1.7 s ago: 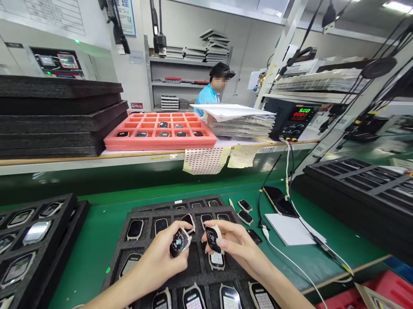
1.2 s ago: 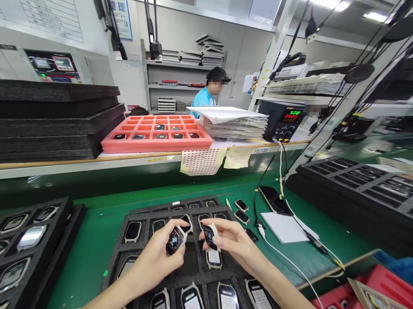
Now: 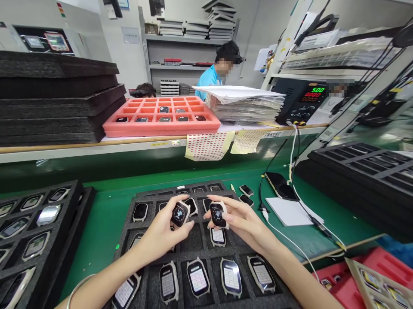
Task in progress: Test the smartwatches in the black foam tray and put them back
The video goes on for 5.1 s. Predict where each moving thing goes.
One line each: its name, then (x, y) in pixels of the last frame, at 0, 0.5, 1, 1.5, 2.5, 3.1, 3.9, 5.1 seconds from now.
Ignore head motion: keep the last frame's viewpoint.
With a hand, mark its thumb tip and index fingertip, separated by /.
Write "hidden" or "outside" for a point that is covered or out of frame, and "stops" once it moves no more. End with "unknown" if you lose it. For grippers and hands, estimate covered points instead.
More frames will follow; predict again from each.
silver smartwatch: (180, 214) (187, 220) (186, 221) (181, 226) (180, 226) (182, 223) (178, 219) (188, 226)
silver smartwatch: (218, 215) (214, 219) (213, 220) (212, 226) stops
left hand: (190, 221)/(191, 198) (188, 219)/(192, 208) (193, 227)/(193, 210) (189, 234)/(194, 217) (186, 230)/(193, 217) (188, 231)/(193, 215) (185, 225)/(190, 207) (190, 227)/(196, 214)
right hand: (223, 215)/(209, 195) (215, 218)/(207, 196) (215, 219)/(206, 196) (214, 229)/(204, 214) (215, 228)/(203, 212) (218, 228)/(204, 210) (216, 228)/(204, 212) (214, 220)/(204, 205)

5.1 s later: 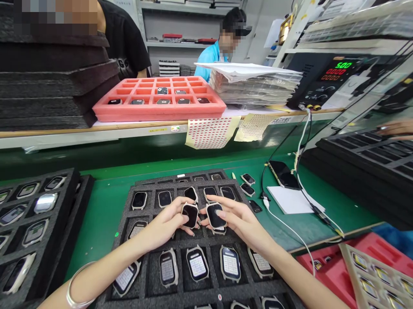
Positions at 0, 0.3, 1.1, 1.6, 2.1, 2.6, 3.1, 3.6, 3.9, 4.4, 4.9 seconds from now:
silver smartwatch: (189, 215) (183, 211) (182, 217) (181, 213) (181, 214) (181, 214) (180, 216) (189, 214) (189, 214) (190, 216) (188, 213)
right hand: (217, 210)/(205, 194) (218, 211)/(208, 188) (216, 222)/(207, 207) (216, 226)/(207, 209) (215, 228)/(208, 213) (216, 227)/(208, 211) (218, 229)/(208, 211) (217, 208)/(205, 195) (215, 210)/(206, 195) (212, 212)/(205, 196) (220, 227)/(213, 203)

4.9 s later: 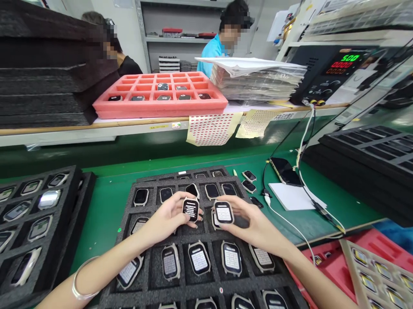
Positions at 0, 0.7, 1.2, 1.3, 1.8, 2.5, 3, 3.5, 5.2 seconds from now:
silver smartwatch: (190, 209) (190, 212) (194, 209) (194, 213) (191, 228) stops
silver smartwatch: (223, 213) (243, 224) stops
silver smartwatch: (228, 190) (228, 190) (228, 187) (227, 187) (230, 192) (225, 189) (196, 185) (197, 196) (209, 210)
silver smartwatch: (141, 197) (141, 197) (141, 197) (141, 197) (141, 197) (147, 200) (160, 188) (171, 191) hidden
left hand: (197, 214)/(197, 199) (199, 206)/(196, 202) (200, 223)/(202, 198) (205, 233)/(205, 204) (179, 202)/(177, 190) (147, 198)/(149, 198) (165, 178)/(170, 174) (183, 194)/(182, 180) unknown
right hand: (222, 223)/(215, 199) (233, 194)/(228, 189) (225, 188)/(226, 181) (225, 188)/(225, 187) (227, 193)/(227, 192) (223, 185)/(217, 179) (202, 182)/(192, 167) (202, 192)/(190, 181) (214, 218)/(191, 195)

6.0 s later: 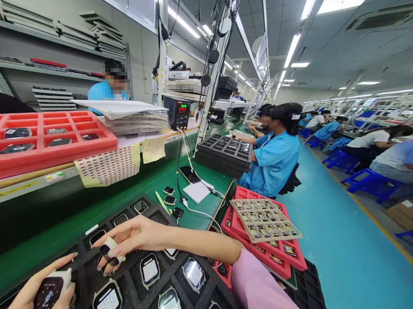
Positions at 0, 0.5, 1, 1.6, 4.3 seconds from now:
silver smartwatch: (112, 251) (108, 237) (108, 238) (107, 239) (111, 244)
silver smartwatch: hidden (70, 266) (72, 265) (71, 267) outside
right hand: (115, 256)/(89, 249) (110, 235)/(97, 225) (106, 234)/(96, 222) (103, 235)/(96, 222) (114, 244)/(96, 235)

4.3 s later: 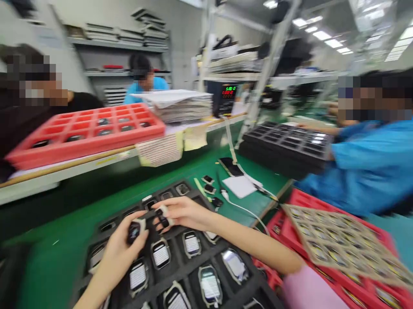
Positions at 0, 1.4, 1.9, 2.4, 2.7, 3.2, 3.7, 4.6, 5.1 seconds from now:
silver smartwatch: (164, 217) (160, 221) (166, 225) (165, 220) (164, 212) (163, 212) (159, 218) (162, 222) (166, 226)
silver smartwatch: (136, 231) (132, 233) (135, 230) (138, 227) (140, 225) (139, 224) (134, 229) (133, 234) (134, 240)
right hand: (167, 217)/(153, 207) (163, 221)/(153, 213) (171, 228)/(153, 218) (168, 219)/(155, 212) (166, 209)/(156, 201) (162, 208)/(154, 198) (161, 220)/(154, 209) (164, 227)/(156, 214) (170, 234)/(157, 218)

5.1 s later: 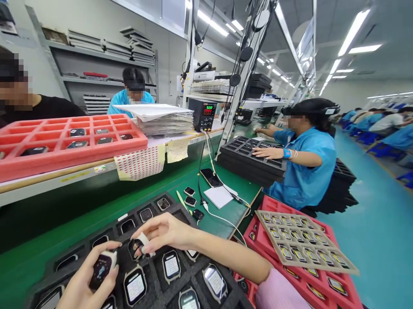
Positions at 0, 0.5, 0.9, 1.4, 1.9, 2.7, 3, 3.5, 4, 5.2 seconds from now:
silver smartwatch: (143, 245) (143, 244) (142, 243) (142, 238) (142, 229) (138, 229) (168, 211) (169, 218) (169, 212) (169, 212)
silver smartwatch: (103, 268) (103, 266) (98, 268) (103, 259) (112, 247) (112, 245) (109, 247) (107, 250) (100, 247) (106, 255)
silver smartwatch: hidden hidden hidden hidden hidden hidden (151, 227) (151, 227) (151, 232) (124, 243)
left hand: (120, 254)/(117, 242) (120, 253)/(117, 240) (115, 255)/(112, 240) (120, 251)/(115, 235) (113, 244)/(119, 229) (114, 247)/(118, 227) (115, 243)/(118, 229) (113, 238)/(117, 232) (114, 241)/(110, 224) (117, 253)/(117, 235)
right hand: (146, 256)/(132, 238) (146, 252)/(133, 238) (145, 250)/(133, 236) (144, 239)/(132, 228) (141, 226)/(132, 216) (139, 245)/(131, 213) (164, 222)/(160, 208) (158, 227)/(152, 224) (146, 235)/(149, 234) (131, 240)/(117, 228)

